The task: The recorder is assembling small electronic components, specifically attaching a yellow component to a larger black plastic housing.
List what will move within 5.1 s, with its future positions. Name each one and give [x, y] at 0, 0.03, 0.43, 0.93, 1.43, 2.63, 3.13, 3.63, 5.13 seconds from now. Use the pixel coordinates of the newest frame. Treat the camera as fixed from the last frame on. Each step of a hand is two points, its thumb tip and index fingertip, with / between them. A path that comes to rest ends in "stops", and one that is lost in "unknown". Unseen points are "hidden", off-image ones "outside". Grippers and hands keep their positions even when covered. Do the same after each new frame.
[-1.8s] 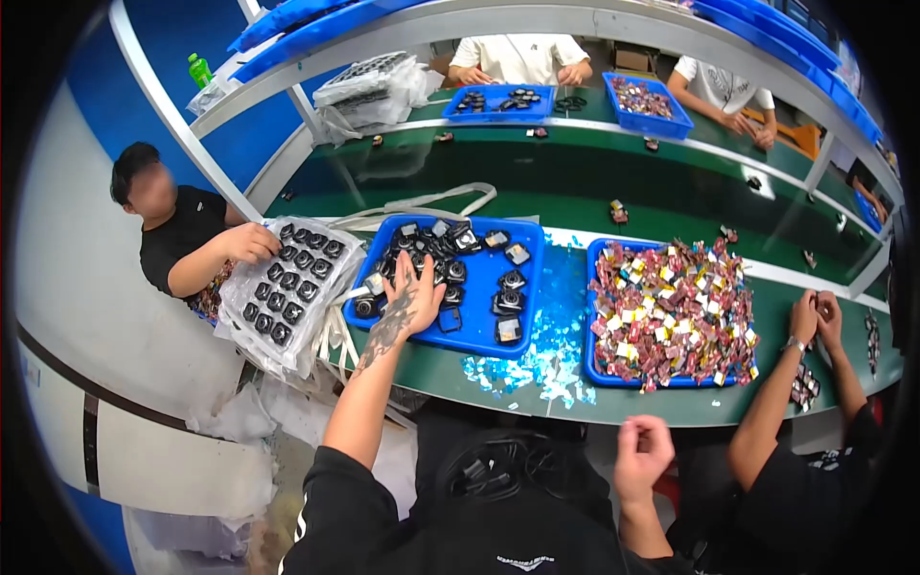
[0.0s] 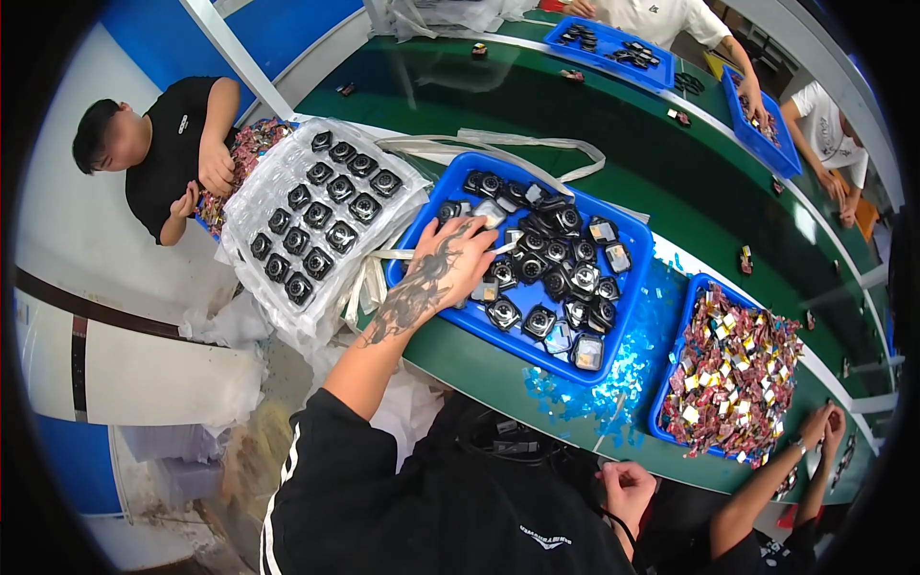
black watch housing: hidden hidden hidden hidden [634, 429] [635, 356] [617, 357] [606, 358] [616, 368]
red circuit board with yellow battery: hidden hidden hidden hidden hidden [659, 387] [637, 378] [630, 382] [633, 373]
left hand: [490, 257]/[495, 234] [488, 257]/[492, 235] [542, 335]/[556, 311] [535, 335]/[530, 308] [613, 430]/[638, 427] [641, 403]/[650, 390] [631, 393]/[635, 383] [622, 394]/[626, 379] [615, 370]/[630, 358]
right hand: [606, 466]/[606, 469] [606, 466]/[606, 469] [607, 465]/[606, 469] [593, 468]/[593, 471] [636, 442]/[642, 426] [665, 387]/[673, 383] [643, 380]/[654, 377] [645, 379]/[654, 375] [647, 376]/[650, 368]

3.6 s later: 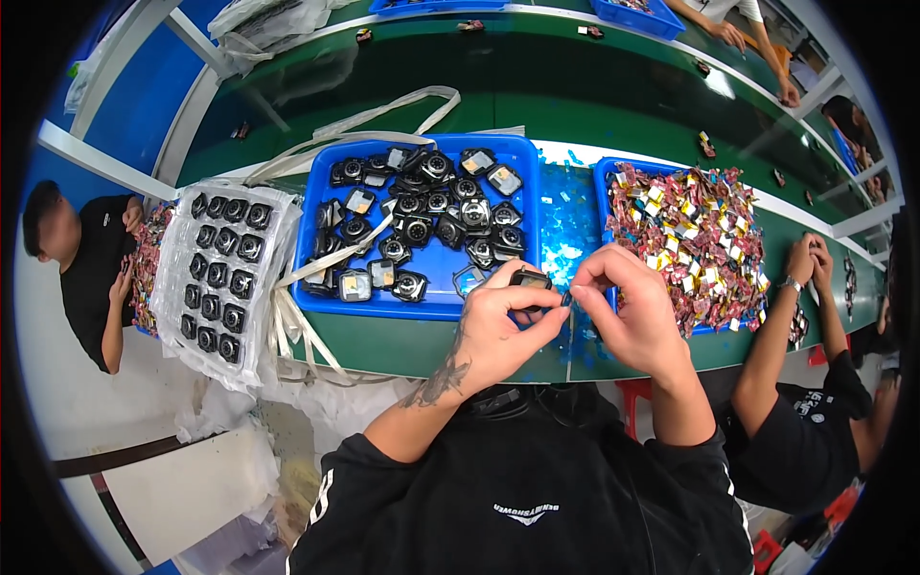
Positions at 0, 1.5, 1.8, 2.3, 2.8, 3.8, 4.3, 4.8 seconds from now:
black watch housing: [529, 286] [545, 291] [536, 267] [543, 270] [541, 276] [541, 294] [531, 284] [533, 278]
red circuit board with yellow battery: [565, 300] [565, 289] [565, 286] [548, 288] hidden hidden [553, 321] [558, 313]
left hand: [563, 315]/[561, 299] [544, 294]/[557, 276] [530, 288]/[527, 228] [543, 302]/[541, 241] [536, 308]/[542, 250] [529, 321]/[536, 264] [515, 300]/[499, 247] [529, 304]/[554, 273]
right hand: [578, 291]/[585, 283] [579, 287]/[580, 277] [576, 285]/[577, 273] [554, 287]/[556, 278] [550, 294]/[554, 286] [555, 316]/[568, 308] [558, 290]/[576, 265] [572, 307]/[567, 285]

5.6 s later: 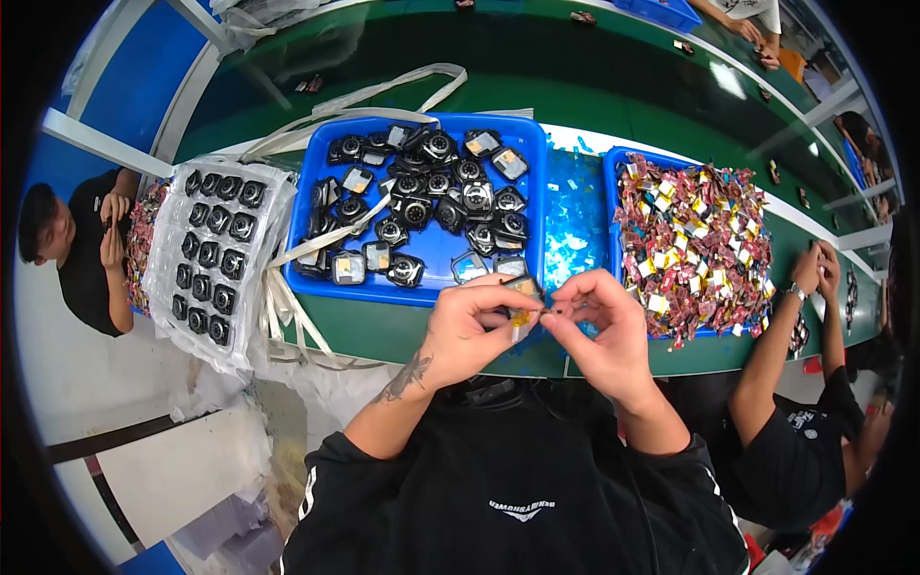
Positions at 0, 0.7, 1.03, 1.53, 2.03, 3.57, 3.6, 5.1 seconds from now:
black watch housing: [520, 292] [460, 293] [574, 96] [627, 98] stops
red circuit board with yellow battery: [532, 316] [450, 307] [561, 92] [617, 93] stops
black watch housing: hidden hidden hidden [374, 240] [470, 255] [522, 273] [522, 273] [547, 264]
red circuit board with yellow battery: hidden hidden hidden hidden [685, 194] [561, 296] [561, 295] [552, 286]
left hand: [529, 324]/[537, 304] [521, 300]/[503, 238] [378, 268]/[370, 240] [382, 236]/[375, 214] [474, 267]/[488, 247] [550, 309]/[556, 290] [550, 308]/[555, 290] [544, 292]/[544, 238]
right hand: [547, 317]/[554, 300] [535, 290]/[542, 260] [564, 106]/[581, 85] [652, 184]/[649, 171] [692, 193]/[688, 202] [565, 293]/[577, 286] [564, 292]/[577, 285] [556, 283]/[558, 273]

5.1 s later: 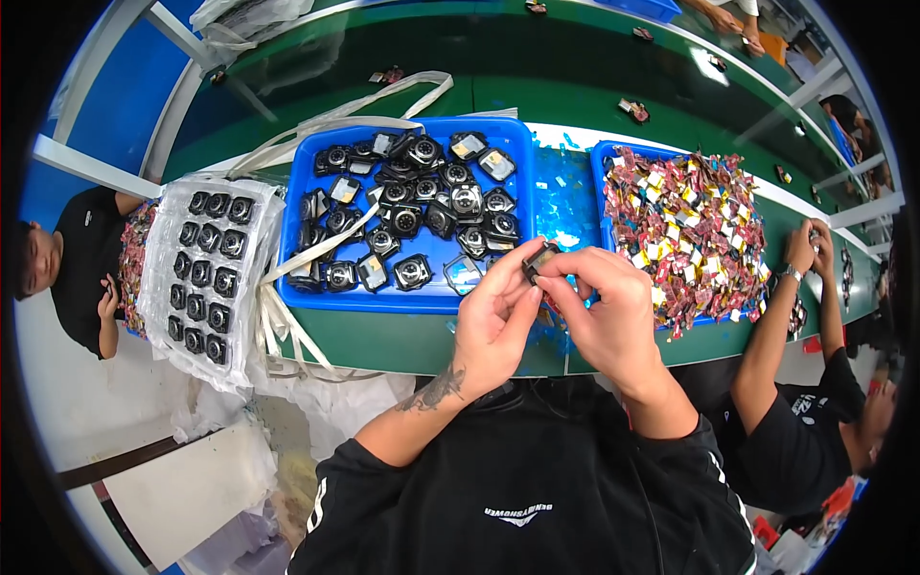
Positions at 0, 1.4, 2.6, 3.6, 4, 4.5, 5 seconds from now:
black watch housing: [540, 263] [550, 259] [546, 295] [581, 101] [612, 94] stops
red circuit board with yellow battery: [546, 285] [562, 298] [558, 329] [567, 101] [600, 92] stops
black watch housing: hidden hidden hidden [361, 276] [414, 259] [448, 261] [543, 256]
left hand: [539, 291]/[536, 237] [529, 299]/[551, 267] [532, 324]/[545, 291] [380, 270]/[364, 265] [414, 251]/[411, 236] [450, 270]/[434, 223] [570, 311]/[577, 278]
right hand: [551, 281]/[552, 271] [565, 313]/[565, 293] [546, 315]/[576, 283] [582, 103]/[597, 84] [638, 199]/[640, 193] [642, 197]/[649, 191] [625, 306]/[631, 295]

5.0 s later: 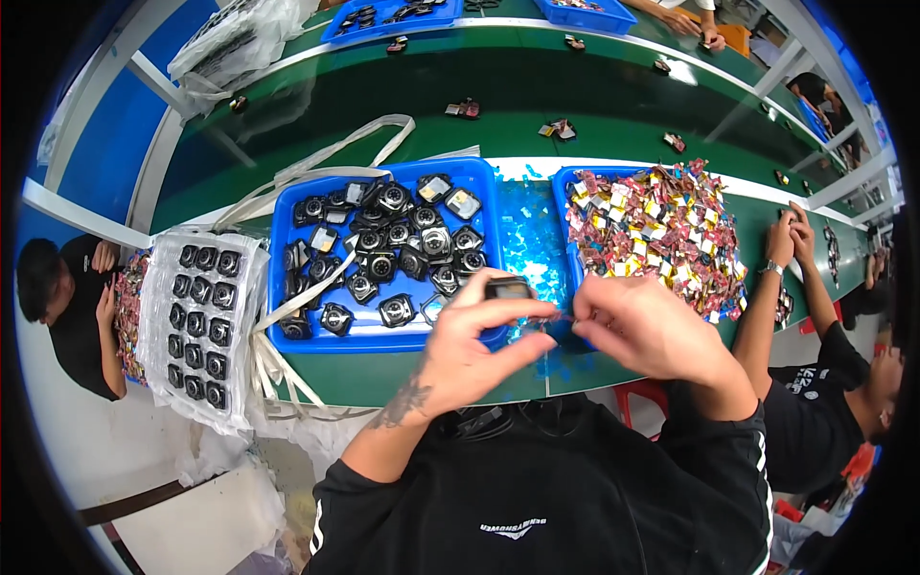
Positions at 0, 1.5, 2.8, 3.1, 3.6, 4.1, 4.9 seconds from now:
black watch housing: [507, 290] [488, 308] [506, 305] [513, 311] [507, 304] [518, 314] [519, 322]
red circuit board with yellow battery: [569, 316] [524, 325] [540, 331] [525, 324] [520, 347] [523, 337] [514, 341]
left hand: [539, 339]/[542, 307] [521, 337]/[524, 324] [502, 327]/[494, 275] [513, 337]/[505, 283] [503, 322]/[491, 269] [520, 343]/[512, 287] [518, 351]/[514, 296]
right hand: [592, 328]/[597, 317] [559, 317]/[553, 299] [555, 328]/[555, 320] [530, 329]/[529, 321] [539, 340]/[532, 328] [529, 332]/[530, 323] [527, 336]/[547, 333]

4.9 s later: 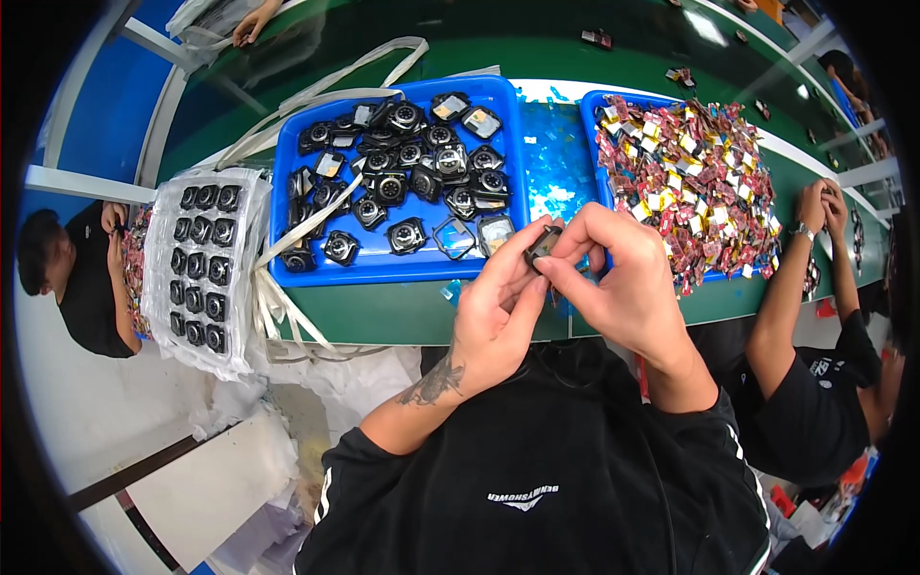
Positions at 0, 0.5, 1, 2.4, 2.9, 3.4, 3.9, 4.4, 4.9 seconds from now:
black watch housing: [545, 246] [517, 226] [513, 253] [519, 251] [523, 81] [582, 38] stops
red circuit board with yellow battery: [534, 265] [531, 267] [543, 284] [515, 263] [507, 80] [575, 31] stops
black watch housing: [407, 236] [407, 236] [407, 236] [407, 236] [407, 236] [453, 240] [528, 230] [493, 223] [557, 192]
left hand: [543, 281]/[540, 217] [522, 259]/[502, 200] [527, 286]/[541, 253] [533, 275]/[527, 219] [417, 242]/[400, 213] [450, 254]/[452, 241] [508, 233]/[519, 202] [489, 219]/[484, 200] [592, 251]/[595, 218]
right hand: [553, 263]/[576, 260] [545, 289]/[568, 245] [568, 280]/[567, 267] [549, 255]/[559, 217] [543, 88]/[542, 58] [521, 108]/[520, 110] [545, 239]/[555, 215] [636, 166]/[639, 166] [632, 227]/[646, 215]

